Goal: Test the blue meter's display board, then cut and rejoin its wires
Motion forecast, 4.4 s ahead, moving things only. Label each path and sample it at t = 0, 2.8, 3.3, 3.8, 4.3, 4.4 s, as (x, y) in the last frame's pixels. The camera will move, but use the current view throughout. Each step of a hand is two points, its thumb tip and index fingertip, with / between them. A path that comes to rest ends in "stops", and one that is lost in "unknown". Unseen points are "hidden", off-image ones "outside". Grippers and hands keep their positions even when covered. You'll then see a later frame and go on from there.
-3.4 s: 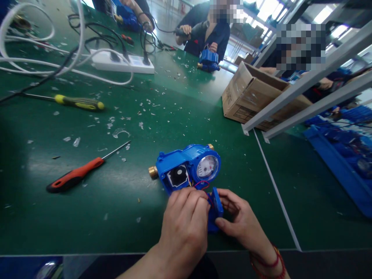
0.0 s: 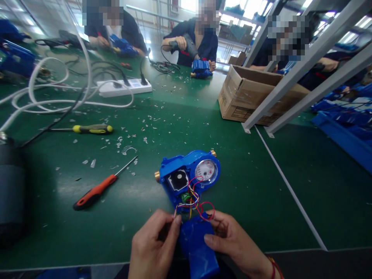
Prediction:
blue water meter body: (188, 175) (188, 175) (186, 167) (186, 166) (183, 166) (183, 166)
blue display board module with wires: (198, 246) (153, 225) (140, 204) (147, 203) (141, 205) (141, 205)
blue-handled cutting pliers: hidden (120, 238) (118, 227) (116, 217) stops
left hand: (182, 221)/(179, 229) (105, 255)/(128, 217) unknown
right hand: (207, 241)/(196, 219) (155, 228)/(157, 207) (137, 215)/(150, 195) (142, 212)/(155, 195) (137, 215)/(147, 198) (137, 215)/(148, 198)

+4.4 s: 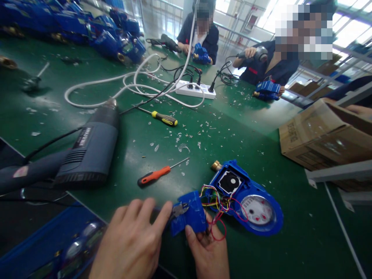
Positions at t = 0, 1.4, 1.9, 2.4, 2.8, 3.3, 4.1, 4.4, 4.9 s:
blue water meter body: (244, 198) (243, 199) (241, 198) stops
blue display board module with wires: (189, 214) (226, 263) (223, 268) stops
blue-handled cutting pliers: (169, 215) (193, 218) (198, 216) (199, 215) (206, 218) (208, 222) (197, 233) (197, 221) (205, 216)
left hand: (153, 223)/(171, 204) (187, 243)/(207, 228) (189, 237)/(208, 228) (187, 231)/(209, 229) (194, 233)/(214, 233) (197, 238)/(214, 234) (189, 248)/(204, 238) (192, 235)/(208, 227) (194, 234)/(215, 234)
right hand: (188, 225)/(192, 208) (225, 241)/(215, 236) (223, 245)/(219, 242) (223, 249)/(219, 250) (224, 248)/(222, 250) (222, 246)/(215, 245) (222, 244)/(215, 245) (224, 245)/(222, 249) (223, 246)/(219, 247)

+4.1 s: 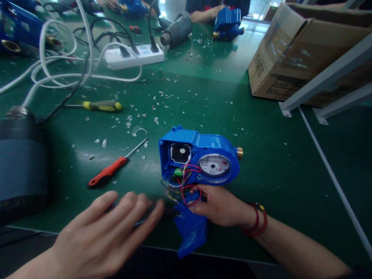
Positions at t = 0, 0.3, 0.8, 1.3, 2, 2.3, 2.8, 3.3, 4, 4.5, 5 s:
blue display board module with wires: (191, 226) (190, 228) (190, 227) (188, 224) (190, 224) (185, 226) (162, 221) (143, 216) (159, 223) (163, 219) (165, 218)
blue-handled cutting pliers: (154, 209) (149, 199) (158, 191) (161, 191) (159, 202) (147, 214) (132, 229) (71, 240) (119, 220) (122, 222) (126, 221)
left hand: (146, 226)/(160, 211) (143, 214)/(165, 199) (143, 213)/(171, 202) (153, 214)/(171, 206) (155, 226)/(170, 211) unknown
right hand: (190, 206)/(184, 209) (190, 207)/(188, 211) (189, 208)/(186, 210) (188, 206)/(186, 213) (189, 206)/(188, 212) (186, 214)/(176, 206) (170, 212)/(165, 200) (144, 214)/(149, 198) (152, 220)/(161, 199) (161, 216)/(165, 197) (161, 215)/(166, 199)

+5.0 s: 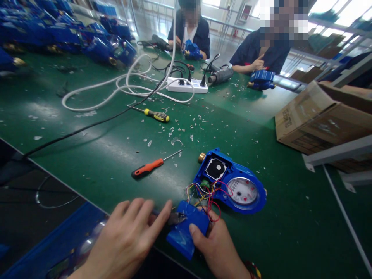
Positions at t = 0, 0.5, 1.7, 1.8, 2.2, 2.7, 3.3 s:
blue display board module with wires: (188, 228) (187, 229) (189, 224) (189, 223) (195, 235) (194, 232) (196, 235)
blue-handled cutting pliers: (162, 216) (160, 220) (128, 150) (136, 146) (140, 147) stops
left hand: (143, 221)/(171, 204) (156, 224)/(169, 205) (134, 150)/(131, 144) (142, 145)/(139, 139) (176, 187)/(180, 191) (187, 191)/(187, 199) (203, 191)/(195, 208)

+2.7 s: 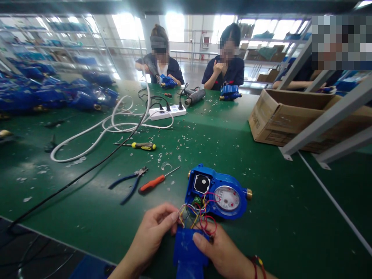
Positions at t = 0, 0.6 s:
left hand: (179, 213)/(181, 220) (192, 208)/(189, 227)
right hand: (193, 234)/(181, 229) (196, 232)/(189, 237)

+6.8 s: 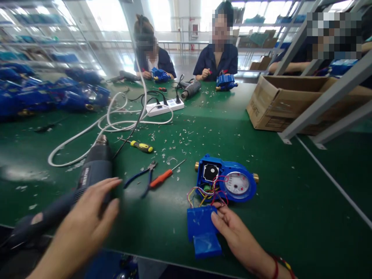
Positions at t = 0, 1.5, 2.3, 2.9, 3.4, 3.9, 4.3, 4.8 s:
blue display board module with wires: (203, 230) (193, 224) (208, 233) (213, 234) stops
blue-handled cutting pliers: (144, 176) (161, 231) (179, 207) (184, 205) (184, 210) (186, 216) (184, 208) (187, 201)
left hand: (129, 199)/(130, 180) (148, 256)/(161, 219) (173, 222)/(195, 215) (187, 225)/(198, 216) (186, 226)/(198, 218) (181, 233)/(193, 220) (180, 226)/(196, 216) (193, 221)/(202, 212)
right hand: (213, 212)/(207, 207) (196, 221)/(196, 210) (209, 227)/(201, 217) (214, 228)/(207, 222) (214, 226)/(206, 221) (214, 226)/(208, 220) (213, 227)/(209, 224) (215, 229)/(205, 218)

